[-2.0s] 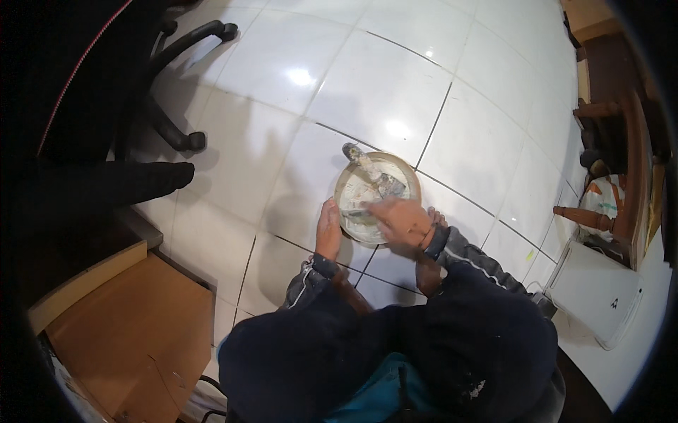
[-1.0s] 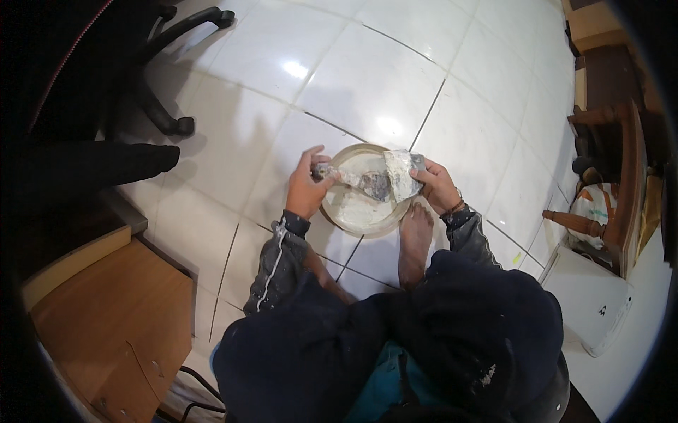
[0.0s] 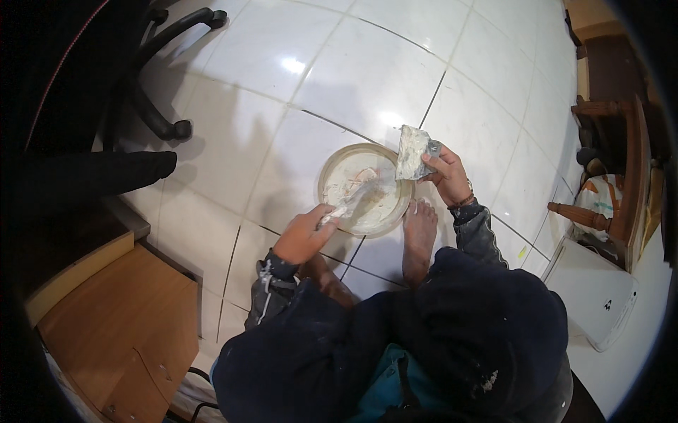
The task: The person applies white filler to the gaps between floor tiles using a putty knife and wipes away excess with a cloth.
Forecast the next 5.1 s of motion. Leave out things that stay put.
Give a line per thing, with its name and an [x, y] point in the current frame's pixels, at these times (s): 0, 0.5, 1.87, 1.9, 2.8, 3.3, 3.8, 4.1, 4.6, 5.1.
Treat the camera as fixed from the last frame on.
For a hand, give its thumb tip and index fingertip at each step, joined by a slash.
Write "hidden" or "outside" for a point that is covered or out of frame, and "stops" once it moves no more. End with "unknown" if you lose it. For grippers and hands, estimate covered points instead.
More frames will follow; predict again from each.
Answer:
putty knife with handle: [351, 203] [346, 220] [351, 234] [351, 235] [370, 245] [368, 244] [371, 242] [373, 242] [370, 255] [361, 244]
flat rectangular scraper blade: [416, 154] [385, 165] [390, 180] [390, 179] [427, 175] [422, 189] [418, 192] [414, 199] [418, 211] [437, 166]
left hand: [333, 223]/[335, 208] [330, 229]/[351, 231] [334, 253]/[340, 265] [334, 254]/[340, 266] [345, 252]/[369, 258] [347, 251]/[370, 256] [350, 251]/[370, 255] [352, 252]/[373, 257] [350, 265]/[369, 269] [343, 256]/[359, 265]
right hand: [424, 155]/[416, 146] [393, 179]/[390, 162] [415, 194]/[395, 183] [415, 194]/[396, 182] [439, 164]/[431, 143] [431, 182]/[425, 171] [430, 183]/[419, 177] [426, 190]/[416, 184] [435, 202]/[422, 193] [448, 156]/[434, 144]

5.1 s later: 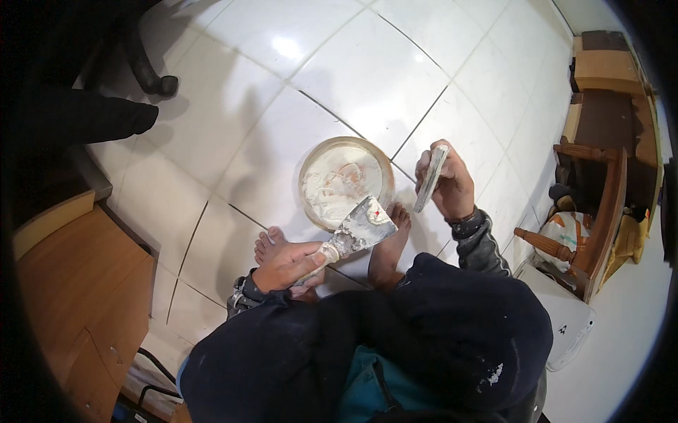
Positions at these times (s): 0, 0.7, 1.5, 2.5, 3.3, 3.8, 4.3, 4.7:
putty knife with handle: [341, 243] [337, 219] [335, 228] [333, 233] [297, 204] [280, 152] [296, 139] [295, 143]
flat rectangular scraper blade: [430, 178] [398, 161] [379, 175] [378, 175] [413, 154] [420, 153] [386, 178] [375, 171]
left hand: [323, 254]/[336, 264] [319, 234]/[340, 233] [317, 241]/[337, 242] [315, 245]/[335, 246] [294, 223]/[307, 228] [296, 180]/[289, 178] [305, 170]/[302, 163] [306, 170]/[303, 164]
right hand: [444, 170]/[431, 156] [410, 182]/[414, 155] [412, 198]/[381, 174] [411, 197]/[378, 182] [414, 159]/[415, 143] [419, 158]/[420, 147] [386, 183]/[389, 166] [371, 179]/[375, 160]

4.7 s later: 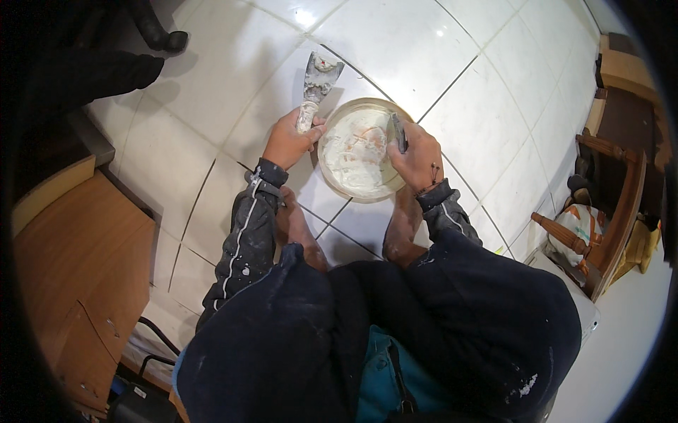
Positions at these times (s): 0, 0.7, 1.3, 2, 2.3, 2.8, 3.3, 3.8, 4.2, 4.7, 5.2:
flat rectangular scraper blade: [398, 133] [344, 133] [362, 163] [378, 126] [376, 115] [341, 135] [373, 121] [387, 152] [379, 152] [384, 130] [371, 136]
left hand: [323, 128]/[320, 121] [324, 130]/[321, 123] [323, 129]/[319, 122] [326, 123]/[316, 123] [324, 124]/[317, 123] [325, 123]/[317, 122] [324, 115]/[323, 109] [326, 114]/[325, 106] [325, 119]/[320, 112] [325, 117]/[323, 109] [326, 120]/[325, 114]
right hand: [394, 142]/[399, 122] [357, 155]/[342, 132] [377, 170]/[354, 165] [383, 129]/[381, 110] [374, 119]/[380, 110] [349, 146]/[343, 136] [384, 132]/[372, 126] [405, 152]/[394, 140] [397, 157]/[388, 147] [399, 145]/[386, 124] [392, 155]/[380, 144]

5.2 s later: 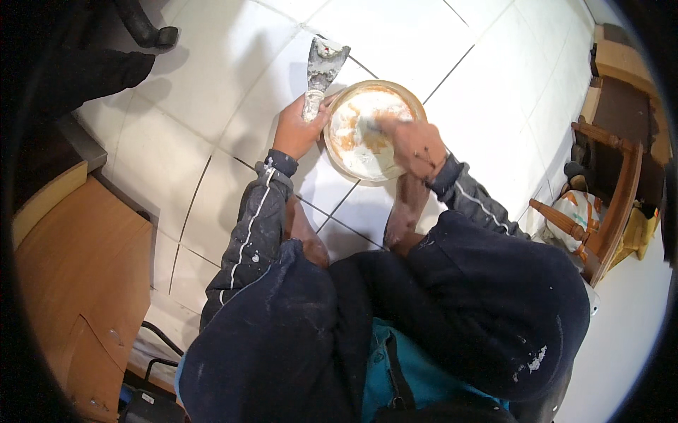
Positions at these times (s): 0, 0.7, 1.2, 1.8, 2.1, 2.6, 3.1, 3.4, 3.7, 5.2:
putty knife with handle: [317, 87] [317, 87] [314, 91] [318, 90] [309, 102] [303, 120] [307, 117] [303, 113] [304, 112] [303, 102]
flat rectangular scraper blade: [371, 126] [369, 105] [361, 162] [376, 151] [370, 155] [393, 148] [389, 148] [385, 157] [383, 151] [398, 124]
round bowl of white filler: [375, 131] [374, 131] [375, 133] [375, 129] [371, 131] [371, 129] [371, 129] [372, 128] [370, 130] [361, 118]
left hand: [325, 111]/[323, 104] [326, 111]/[324, 105] [322, 110]/[320, 103] [324, 111]/[321, 104] [318, 119]/[314, 114] [295, 128]/[311, 131] [306, 125]/[317, 130] [314, 132]/[309, 129] [318, 133]/[310, 126] [293, 110]/[295, 90]
right hand: [392, 144]/[380, 133] [376, 121]/[375, 106] [372, 162]/[371, 161] [394, 156]/[384, 148] [391, 163]/[377, 153] [400, 155]/[399, 136] [408, 160]/[397, 140] [403, 168]/[386, 153] [401, 163]/[392, 143] [406, 129]/[405, 112]

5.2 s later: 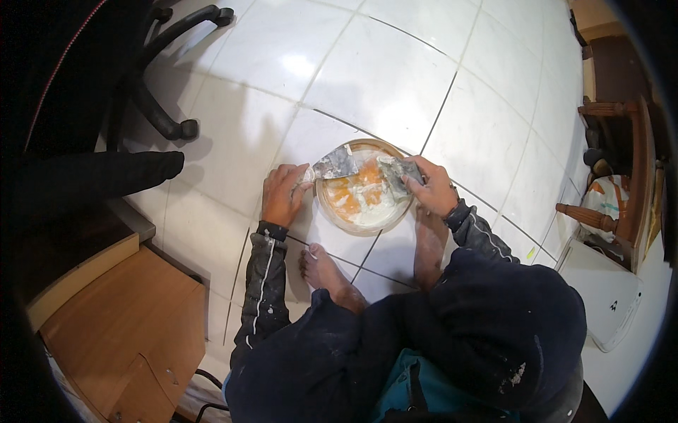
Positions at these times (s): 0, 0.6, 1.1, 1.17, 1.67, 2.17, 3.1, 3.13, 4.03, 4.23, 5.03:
putty knife with handle: [316, 172] [310, 164] [269, 146] [275, 149] [307, 166] [295, 150] [292, 185] stops
flat rectangular scraper blade: [399, 176] [397, 176] [395, 177] [396, 177] [394, 176] [394, 176] [437, 133] [439, 130] [383, 29] [388, 37] [435, 55]
left hand: [307, 184]/[304, 166] [300, 176]/[302, 158] [264, 165]/[258, 147] [264, 167]/[257, 148] [293, 170]/[299, 183] [285, 152]/[287, 169] [300, 196]/[298, 190] [307, 200]/[302, 193] [285, 235]/[282, 227] [274, 237]/[272, 230] [282, 239]/[278, 232]
right hand: [407, 178]/[404, 163] [406, 180]/[403, 165] [404, 180]/[401, 165] [403, 180]/[401, 166] [403, 179]/[400, 163] [400, 179]/[399, 164] [447, 138]/[440, 128] [448, 135]/[442, 124] [380, 42]/[378, 38] [399, 41]/[390, 36] [449, 49]/[433, 48]

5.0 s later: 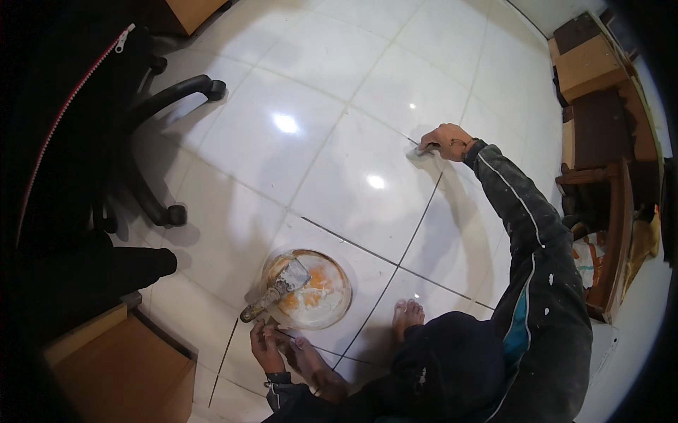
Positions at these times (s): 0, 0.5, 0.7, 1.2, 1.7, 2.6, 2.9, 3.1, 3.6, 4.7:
flat rectangular scraper blade: [422, 151] [415, 152] [400, 127] [428, 140] [427, 185] [420, 223] [440, 185] [439, 195] [418, 225] [415, 218]
left hand: [267, 329]/[262, 321] [262, 332]/[258, 322] [263, 325]/[258, 317] [264, 324]/[259, 315] [267, 318]/[260, 309] [264, 306]/[256, 299] [260, 308]/[256, 302] [262, 309]/[254, 302] [262, 308]/[257, 302] [254, 311]/[254, 304]
right hand: [436, 145]/[421, 144] [432, 153]/[415, 141] [423, 132]/[405, 126] [443, 151]/[431, 140] [451, 194]/[432, 183] [443, 223]/[428, 214] [449, 192]/[440, 185] [458, 191]/[447, 187] [441, 227]/[422, 216] [442, 232]/[424, 220]

